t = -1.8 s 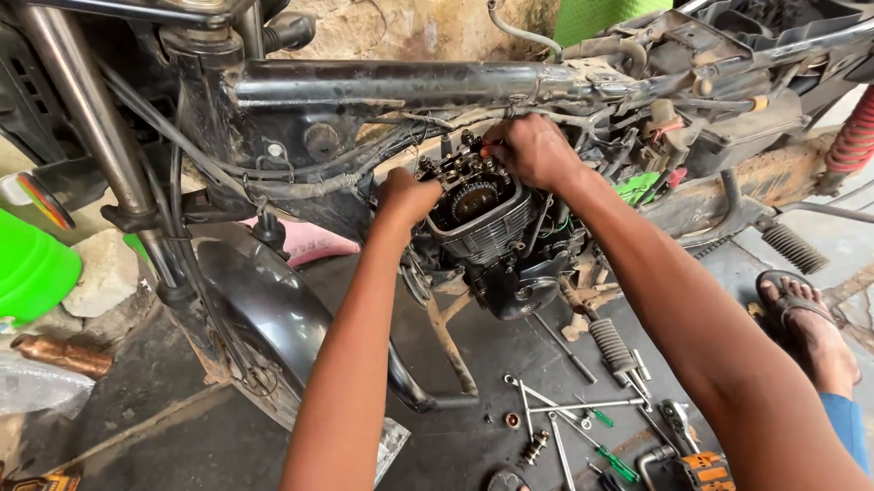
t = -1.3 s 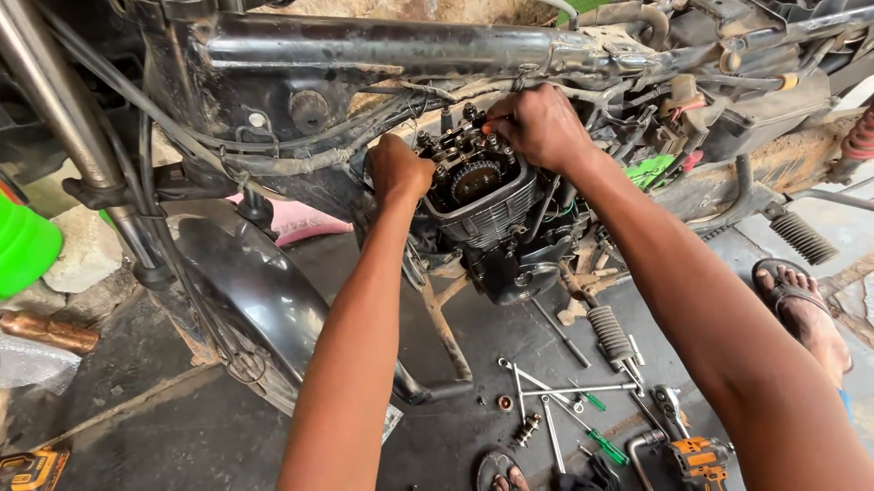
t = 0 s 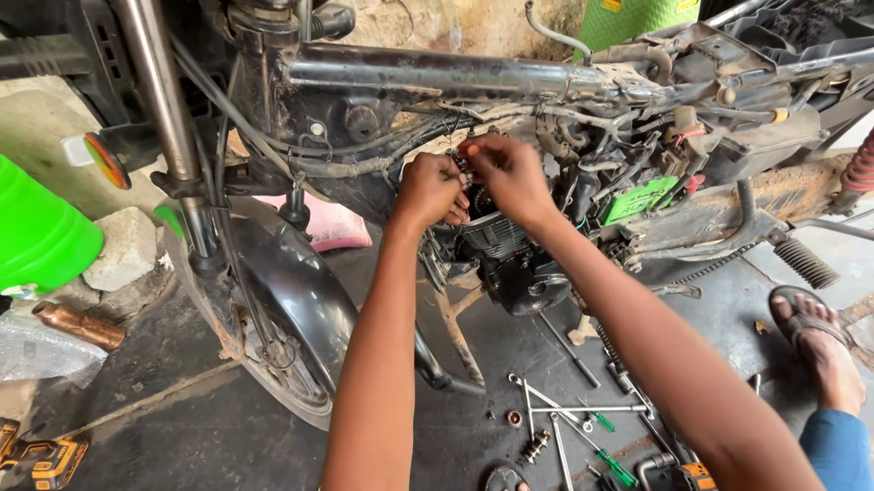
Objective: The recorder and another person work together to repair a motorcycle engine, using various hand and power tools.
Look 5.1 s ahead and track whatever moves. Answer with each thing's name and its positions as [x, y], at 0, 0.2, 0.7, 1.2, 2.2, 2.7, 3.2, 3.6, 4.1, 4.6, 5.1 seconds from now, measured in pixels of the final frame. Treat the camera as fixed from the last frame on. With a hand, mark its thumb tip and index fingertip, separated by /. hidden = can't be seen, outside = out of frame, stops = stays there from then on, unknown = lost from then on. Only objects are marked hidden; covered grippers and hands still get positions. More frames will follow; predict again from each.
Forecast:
left hand: [461, 176]/[462, 185] [455, 180]/[461, 192] [427, 141]/[435, 135] [440, 138]/[435, 146] [422, 161]/[418, 159] [398, 143]/[399, 140] [417, 156]/[414, 160] [429, 174]/[425, 151] [429, 177]/[430, 146] [399, 184]/[397, 180] [522, 455]/[526, 450]
right hand: [472, 150]/[464, 148] [452, 150]/[444, 161] [452, 165]/[447, 174] [440, 200]/[443, 195] [421, 147]/[413, 148] [409, 145]/[403, 153] [407, 151]/[402, 157] [408, 147]/[403, 148] [443, 111]/[428, 131] [463, 133]/[453, 142] [594, 393]/[582, 393]

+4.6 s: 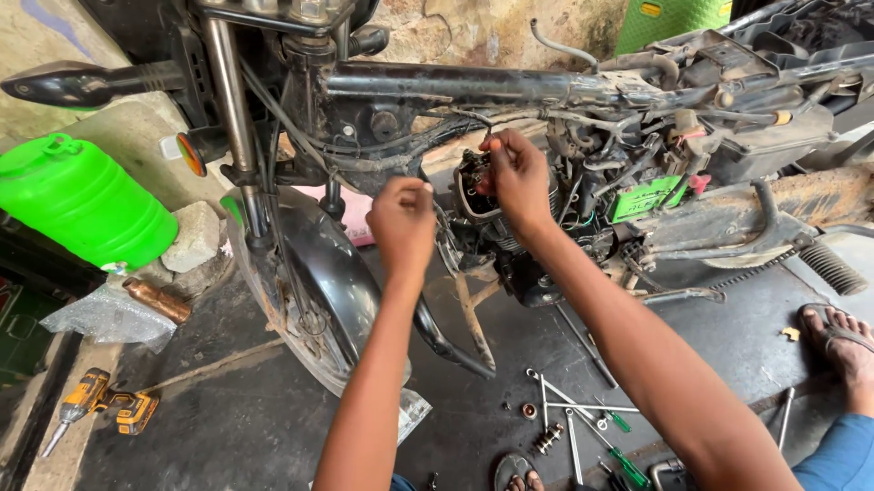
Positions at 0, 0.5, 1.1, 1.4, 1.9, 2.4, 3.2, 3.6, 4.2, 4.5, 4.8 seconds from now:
brown rag: hidden outside outside hidden hidden hidden [701, 484] [639, 483] [612, 482] [613, 444] [619, 405]
black rag: hidden outside outside hidden hidden hidden [676, 413] [659, 436] [780, 401] [681, 374] [681, 374]
left hand: [433, 188]/[431, 185] [536, 444]/[540, 439] outside outside outside outside [582, 454]/[573, 449] outside/[629, 484] [595, 465]/[600, 462] [586, 446]/[574, 415] [605, 428]/[633, 429]
right hand: [493, 144]/[483, 152] [612, 393]/[599, 393] outside outside/[629, 489] outside [654, 481]/[646, 480] [730, 407]/[685, 401] [672, 448]/[675, 444] [857, 371]/[826, 374] [625, 415]/[616, 405] [625, 430]/[615, 418]

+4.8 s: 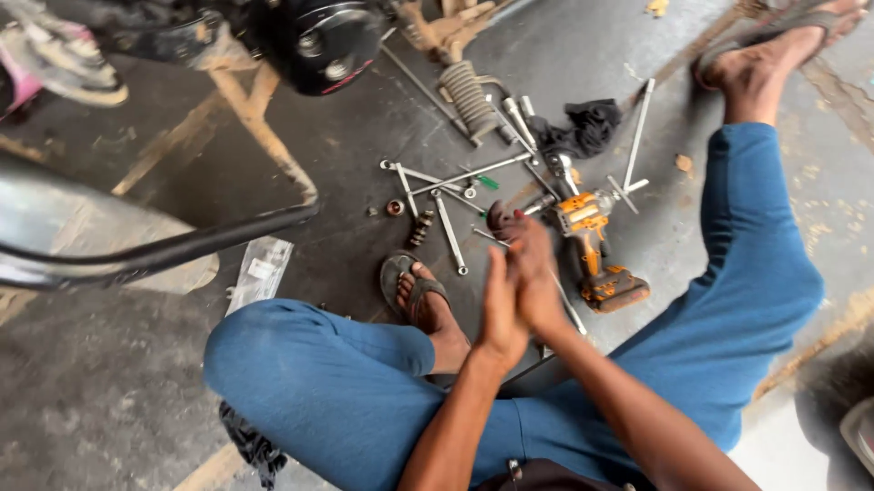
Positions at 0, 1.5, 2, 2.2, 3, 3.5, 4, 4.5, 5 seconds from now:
brown rag: [503, 224] hidden [497, 299] [501, 292] [515, 270] [523, 259] [518, 281] [504, 296] [504, 280]
left hand: [491, 256]/[528, 234] [497, 212]/[496, 205] [479, 240]/[481, 235] [509, 247]/[532, 244] [475, 231]/[470, 215] [501, 254]/[503, 247] [505, 276]/[513, 270] [487, 195]/[471, 183] [466, 182]/[456, 183]
right hand: [518, 242]/[508, 227] [556, 263]/[519, 263] [509, 312]/[508, 299] [514, 276]/[517, 237] [515, 244]/[486, 248] [508, 262]/[516, 250] [530, 256]/[533, 256] [505, 291]/[518, 278] [511, 262]/[514, 257]

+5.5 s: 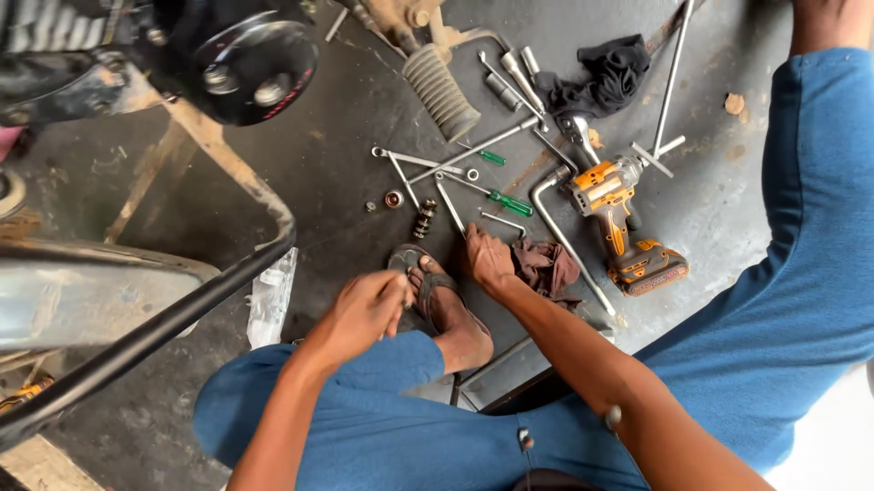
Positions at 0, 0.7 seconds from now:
silver ring spanner: [453, 210] [494, 295]
left hand: [403, 285]/[406, 308] [269, 390]/[278, 373]
right hand: [474, 244]/[474, 230] [532, 306]/[529, 315]

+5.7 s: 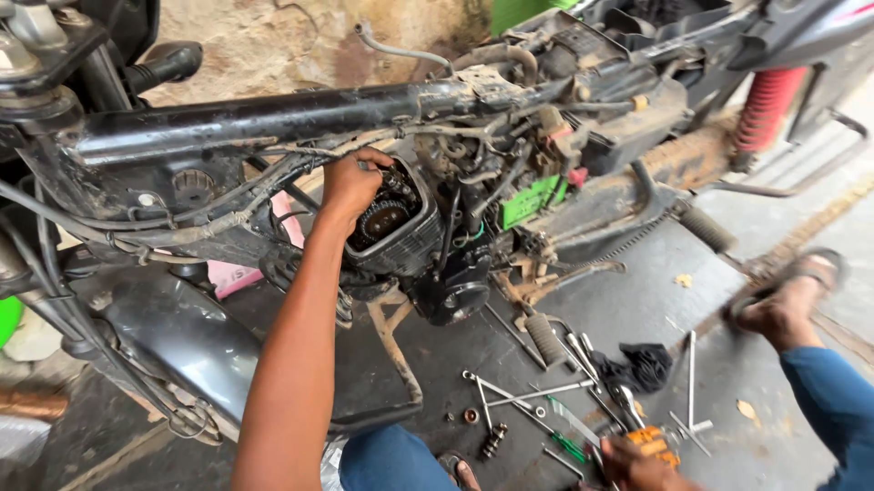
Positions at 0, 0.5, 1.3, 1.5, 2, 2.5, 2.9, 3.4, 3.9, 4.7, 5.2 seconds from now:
silver ring spanner: [579, 426] [531, 298] [513, 373] [506, 368] [505, 372] [509, 361] [515, 366] [520, 384] hidden hidden hidden
small tappet adjusting key: [367, 165] [359, 165] [352, 173] [351, 169] [350, 173] [341, 169] hidden hidden hidden outside outside
left hand: [375, 180]/[390, 168] [376, 170]/[383, 160] [370, 173]/[356, 161] [368, 169]/[358, 168] [371, 174]/[356, 164] [373, 172]/[364, 157] [361, 167]/[347, 174] [301, 346]/[293, 364] outside outside outside
right hand: [596, 479]/[599, 490] [577, 321]/[565, 322] [541, 365]/[529, 358] [533, 362]/[522, 357] [531, 367]/[524, 371] [536, 358]/[524, 358] [542, 366]/[531, 365] [561, 381]/[532, 368] [617, 350]/[598, 343] [586, 410]/[570, 407] [566, 473]/[554, 472]

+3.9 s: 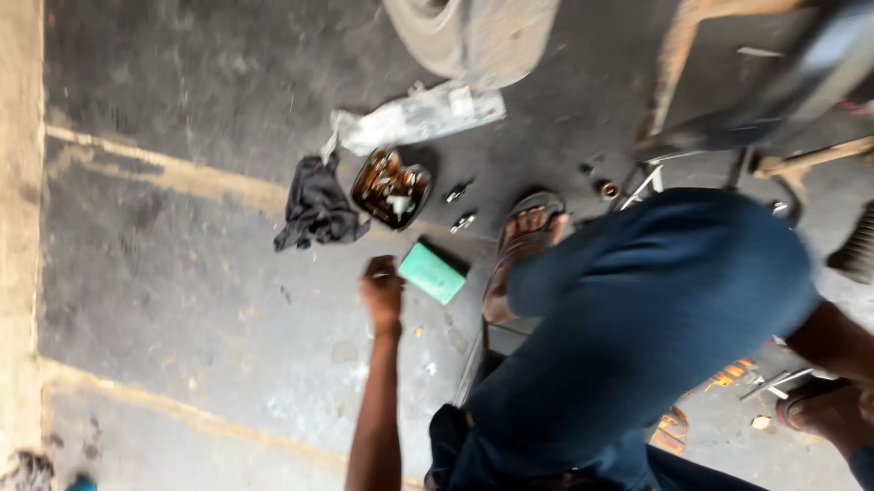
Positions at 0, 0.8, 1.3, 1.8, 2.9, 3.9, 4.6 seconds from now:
metal feeler gauge: hidden hidden hidden [400, 233] hidden hidden [412, 351]
left hand: [394, 276]/[394, 259] [384, 196]/[364, 182] [403, 174]/[386, 168] [420, 227]/[414, 219] [501, 358]/[488, 358] [504, 360]/[514, 336] [436, 342]/[433, 339]
right hand: [822, 329]/[809, 304] [740, 322]/[722, 303] [646, 321]/[632, 308] [624, 311]/[608, 305] [569, 329]/[560, 327] [522, 355]/[515, 350] [716, 253]/[721, 249]

